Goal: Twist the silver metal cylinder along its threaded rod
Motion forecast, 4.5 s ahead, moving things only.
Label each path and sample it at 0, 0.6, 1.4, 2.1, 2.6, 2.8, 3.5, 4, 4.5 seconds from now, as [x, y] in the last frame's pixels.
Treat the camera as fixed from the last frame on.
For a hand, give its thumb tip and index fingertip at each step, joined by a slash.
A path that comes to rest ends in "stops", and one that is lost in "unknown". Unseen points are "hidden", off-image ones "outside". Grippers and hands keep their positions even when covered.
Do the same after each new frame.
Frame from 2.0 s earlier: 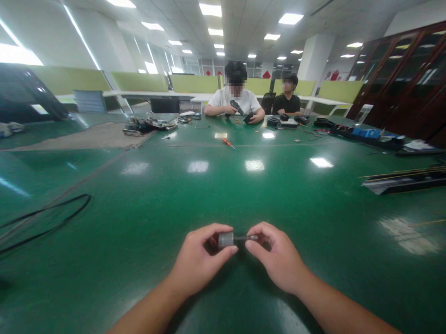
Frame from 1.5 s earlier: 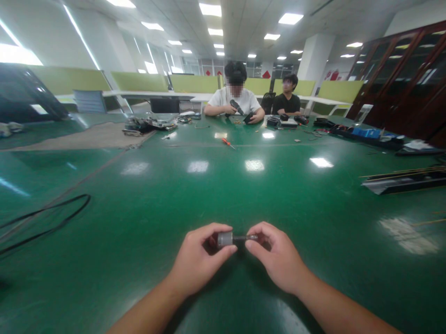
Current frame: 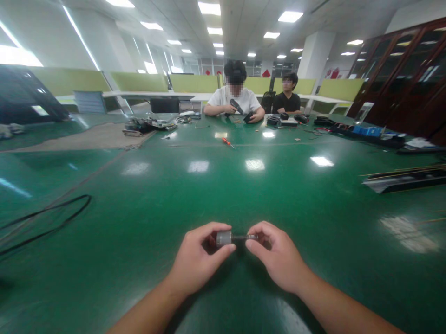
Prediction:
right hand: [249, 243]/[248, 243] [250, 242]/[249, 241] [251, 241]/[249, 240] [251, 240]/[250, 239] [252, 240]/[251, 239] [252, 239]/[251, 238] [252, 238]/[252, 237] [252, 238]/[253, 237] [265, 228]/[264, 233]

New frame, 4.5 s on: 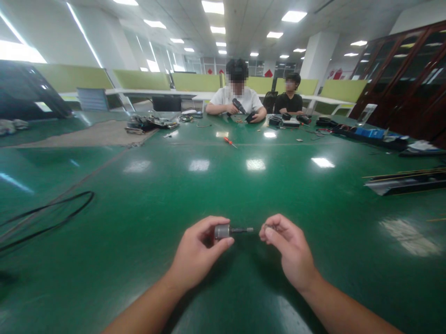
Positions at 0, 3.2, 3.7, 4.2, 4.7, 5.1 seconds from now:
right hand: [267, 227]/[265, 233] [235, 293]/[226, 270] [235, 292]/[226, 270] [238, 272]/[250, 267] [252, 257]/[243, 232] [248, 261]/[242, 249]

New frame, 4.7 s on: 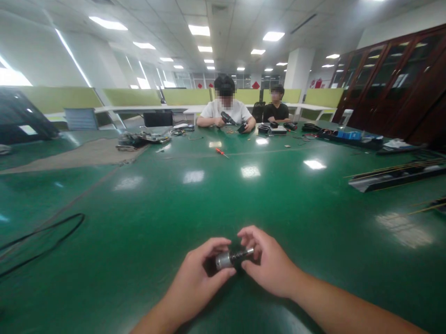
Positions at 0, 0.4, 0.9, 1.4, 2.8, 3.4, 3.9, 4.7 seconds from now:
left hand: [231, 269]/[232, 248] [234, 268]/[238, 255] stops
right hand: [249, 265]/[239, 240] [245, 269]/[238, 258] [241, 266]/[237, 261] [243, 265]/[236, 257] [240, 263]/[238, 263] stops

